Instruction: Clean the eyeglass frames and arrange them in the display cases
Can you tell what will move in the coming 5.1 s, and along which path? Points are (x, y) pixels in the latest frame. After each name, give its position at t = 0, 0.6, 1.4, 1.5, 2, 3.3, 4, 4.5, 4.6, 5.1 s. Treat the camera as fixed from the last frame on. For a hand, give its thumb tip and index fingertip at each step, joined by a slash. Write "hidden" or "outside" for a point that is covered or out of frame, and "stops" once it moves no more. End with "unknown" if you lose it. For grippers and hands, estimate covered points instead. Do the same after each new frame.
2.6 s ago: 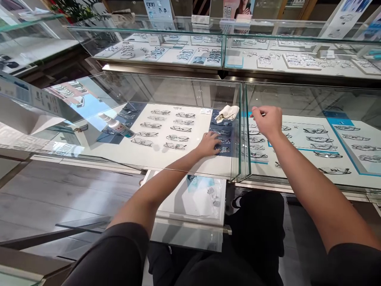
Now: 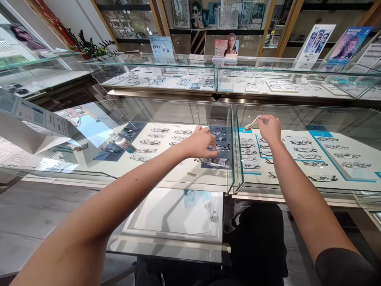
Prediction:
black-framed eyeglasses: hidden hidden hidden hidden hidden hidden (212, 210) (223, 133) (223, 133) (220, 136)
left hand: (220, 154)/(212, 154) (224, 149)/(212, 151) (216, 146)/(216, 146) (219, 161)/(217, 163) (212, 168)/(210, 173) unknown
right hand: (259, 120)/(256, 121) (257, 122)/(254, 123) (256, 124)/(252, 125) (256, 124)/(253, 125) (252, 129)/(252, 126) stops

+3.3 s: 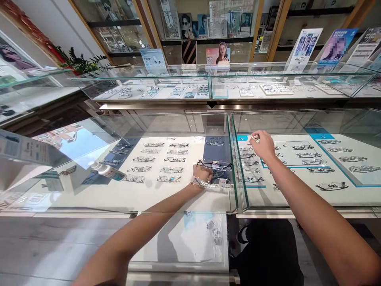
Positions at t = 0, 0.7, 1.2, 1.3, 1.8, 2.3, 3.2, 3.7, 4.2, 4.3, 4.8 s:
black-framed eyeglasses: hidden (216, 254) (222, 149) (222, 148) (219, 151) (216, 154) stops
thin metal eyeglasses: hidden hidden hidden hidden hidden hidden hidden hidden (215, 173) (213, 190) (223, 264)

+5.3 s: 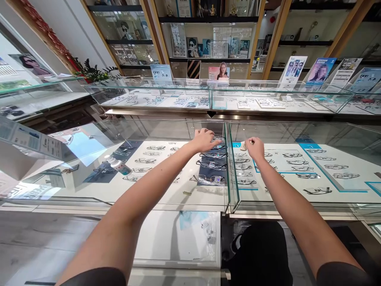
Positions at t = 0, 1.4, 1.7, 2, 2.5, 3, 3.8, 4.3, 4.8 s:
cream cleaning cloth: (243, 145) (240, 150) (240, 150) (242, 150) (242, 149) (249, 153) (244, 154) (236, 148) (165, 152)
thin eyeglasses with plastic-sleeved temples: (209, 180) (209, 180) (209, 180) (209, 180) (209, 180) (209, 180) (202, 159) (209, 142) (181, 124)
shallow white drawer: (174, 238) hidden (179, 225) (181, 218) hidden hidden hidden hidden hidden
hinged glass case door: (146, 278) hidden (149, 236) (157, 207) (160, 199) (162, 207) stops
right hand: (247, 142)/(247, 145) (250, 145)/(249, 147) (249, 145)/(249, 146) (250, 144)/(251, 146) (250, 144)/(252, 146) (253, 140)/(257, 145) (249, 135)/(255, 143) (247, 131)/(250, 139) (190, 137)/(189, 135)

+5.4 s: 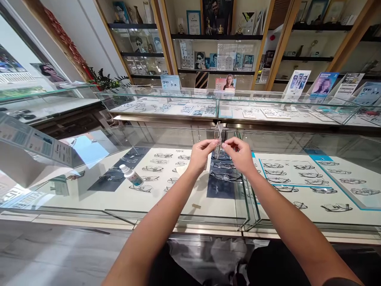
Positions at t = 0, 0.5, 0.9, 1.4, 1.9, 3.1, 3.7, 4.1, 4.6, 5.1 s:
small white spray bottle: (132, 176) (132, 176) (132, 176) (132, 176) (132, 176) (130, 174) (198, 139) (208, 150) (200, 151) (205, 151)
thin eyeglasses with plastic-sleeved temples: (218, 140) (197, 132) (209, 134) (214, 133) (219, 134) (231, 137) (242, 134) (232, 137) (228, 143) (227, 143)
left hand: (218, 141)/(218, 142) (200, 132)/(199, 133) (209, 137)/(209, 137) (213, 139)/(213, 139) (219, 143)/(218, 143) (145, 170)/(114, 168) (207, 139)/(202, 143) (205, 135)/(210, 155) (189, 131)/(200, 157) (202, 136)/(209, 157)
right hand: (223, 145)/(224, 149) (225, 146)/(225, 149) (215, 156)/(208, 147) (223, 148)/(227, 129) (217, 152)/(217, 143) (226, 147)/(222, 141) (237, 145)/(234, 141) (230, 150)/(227, 150) (226, 150)/(225, 155) (225, 150)/(223, 157)

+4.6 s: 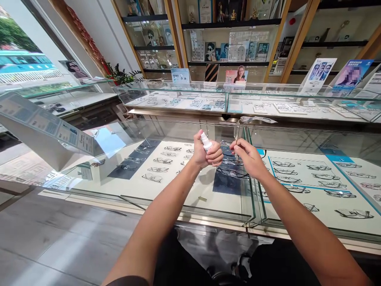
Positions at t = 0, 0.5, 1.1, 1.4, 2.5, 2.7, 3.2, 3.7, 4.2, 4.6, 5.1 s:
cream cleaning cloth: (196, 165) (196, 165) (196, 165) (196, 165) (196, 165) (196, 165) (196, 165) (196, 165) (209, 156) (210, 153) (198, 153)
small white spray bottle: (208, 145) (213, 146) (219, 147) (230, 157) (228, 156) (211, 151) (183, 137) stops
thin eyeglasses with plastic-sleeved temples: (237, 138) (236, 139) (225, 140) (240, 137) (239, 137) (243, 137) (243, 138) (242, 139) (244, 137) (244, 137) (247, 135)
left hand: (197, 125)/(207, 152) (209, 130)/(216, 153) (220, 137)/(219, 156) (235, 149)/(230, 163) (233, 147)/(229, 161) (214, 132)/(216, 146) (188, 139)/(185, 137) (188, 139)/(180, 135) (215, 154)/(207, 154) (213, 161)/(208, 155) (205, 139)/(201, 142)
right hand: (234, 146)/(232, 151) (233, 146)/(231, 153) (228, 153)/(225, 161) (240, 140)/(234, 145) (237, 143)/(231, 148) (241, 140)/(236, 143) (242, 139)/(238, 142) (242, 139)/(237, 142) (243, 138)/(239, 142) (243, 137)/(239, 142) (246, 135)/(241, 139)

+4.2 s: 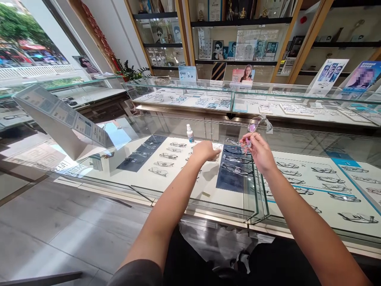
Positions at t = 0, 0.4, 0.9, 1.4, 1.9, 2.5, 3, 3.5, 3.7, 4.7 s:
cream cleaning cloth: (215, 151) (216, 149) (207, 147) (251, 138) (254, 141) (252, 143) (251, 145) (248, 141) (251, 144) (252, 147)
thin eyeglasses with plastic-sleeved temples: (251, 134) (251, 135) (254, 133) (258, 130) (253, 132) (252, 131) stops
left hand: (220, 151)/(212, 150) (218, 157)/(213, 152) (211, 135)/(207, 138) (235, 131)/(233, 132) (242, 140)/(239, 149) (251, 146)/(243, 145) (253, 146)/(252, 139) (246, 137)/(240, 152) (253, 147)/(248, 152) (248, 141)/(252, 141)
right hand: (249, 135)/(245, 139) (250, 135)/(245, 139) (253, 133)/(247, 136) (259, 130)/(250, 136) (253, 134)/(245, 139) (252, 135)/(244, 140) (251, 134)/(240, 137) (245, 137)/(239, 139) (250, 134)/(243, 136) (249, 135)/(241, 137)

